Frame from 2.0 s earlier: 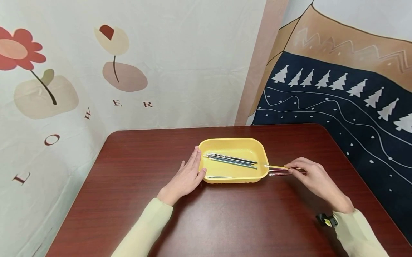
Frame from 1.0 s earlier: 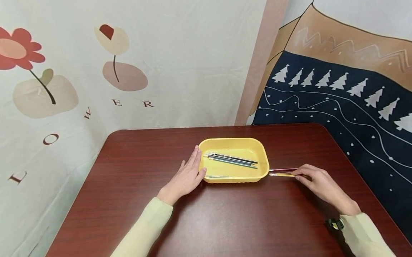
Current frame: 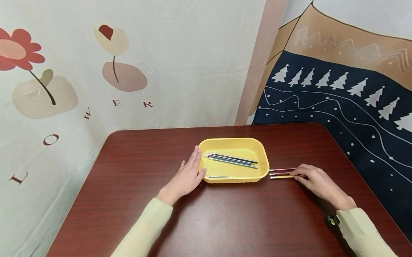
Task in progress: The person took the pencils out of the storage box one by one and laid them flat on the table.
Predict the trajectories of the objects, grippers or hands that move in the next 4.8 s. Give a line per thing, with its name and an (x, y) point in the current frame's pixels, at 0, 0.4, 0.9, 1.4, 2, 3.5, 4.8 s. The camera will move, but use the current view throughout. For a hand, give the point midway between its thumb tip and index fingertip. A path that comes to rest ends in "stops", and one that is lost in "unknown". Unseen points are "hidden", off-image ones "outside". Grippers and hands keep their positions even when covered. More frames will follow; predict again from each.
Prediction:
right hand: (288, 178) (287, 178) (287, 179) (287, 179) (288, 180) (257, 162) (224, 154)

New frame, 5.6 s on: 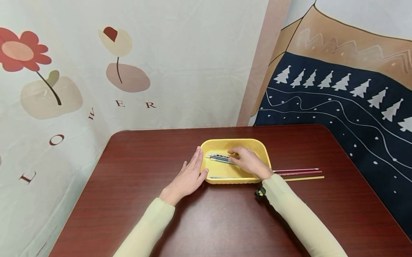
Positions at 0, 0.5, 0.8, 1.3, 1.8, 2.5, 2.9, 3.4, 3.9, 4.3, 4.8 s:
black patterned pencil: (234, 158) (234, 158) (234, 159) (235, 159) (235, 159) (235, 156) (235, 154) (241, 154) (252, 156) (261, 159) (272, 164)
right hand: (223, 157) (224, 159) (224, 161) (224, 162) (225, 161) (225, 156) (227, 155) (237, 156) (249, 158) (257, 161) (268, 166)

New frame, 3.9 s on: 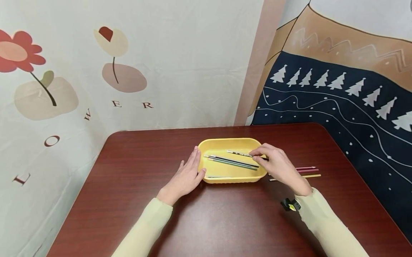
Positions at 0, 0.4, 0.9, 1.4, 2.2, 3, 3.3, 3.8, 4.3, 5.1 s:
black patterned pencil: (249, 156) (258, 158) (269, 163) (279, 168) (290, 176) (296, 180) stops
right hand: (246, 158) (254, 160) (265, 165) (275, 169) (286, 178) (290, 182) (290, 182) (289, 183) (289, 183) (285, 173)

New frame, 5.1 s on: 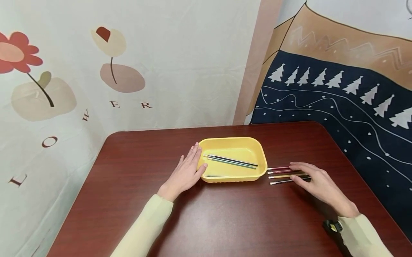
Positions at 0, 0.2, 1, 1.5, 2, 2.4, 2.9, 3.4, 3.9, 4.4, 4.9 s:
dark blue pencil: (232, 160) (232, 160) (232, 160) (232, 160) (232, 160) (232, 160) (231, 160) (231, 160) (231, 158) (231, 153) (236, 152)
right hand: (284, 172) (278, 168) (237, 156) (223, 153) (220, 157) (221, 161) (223, 162) (223, 162) (224, 159) (228, 156) (236, 155)

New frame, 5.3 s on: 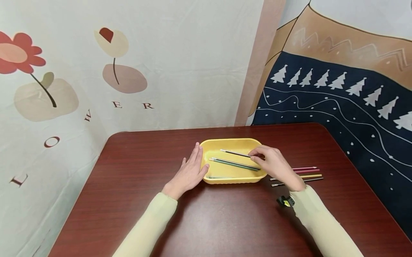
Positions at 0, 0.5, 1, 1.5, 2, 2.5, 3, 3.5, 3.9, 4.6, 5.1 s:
dark blue pencil: (244, 155) (255, 157) (264, 162) (275, 167) (285, 174) (293, 182) (296, 185) (299, 187) stops
right hand: (245, 158) (257, 160) (267, 165) (277, 171) (287, 177) (293, 184) (296, 186) stops

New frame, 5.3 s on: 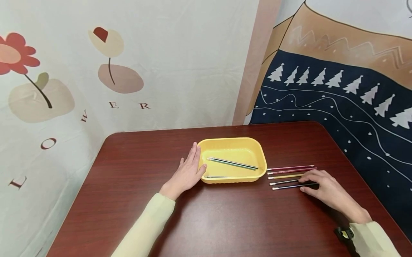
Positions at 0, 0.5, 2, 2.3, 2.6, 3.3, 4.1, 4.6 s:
right hand: (295, 186) (289, 179) (225, 154) (219, 155) (218, 157) (219, 163) (219, 162) (219, 159)

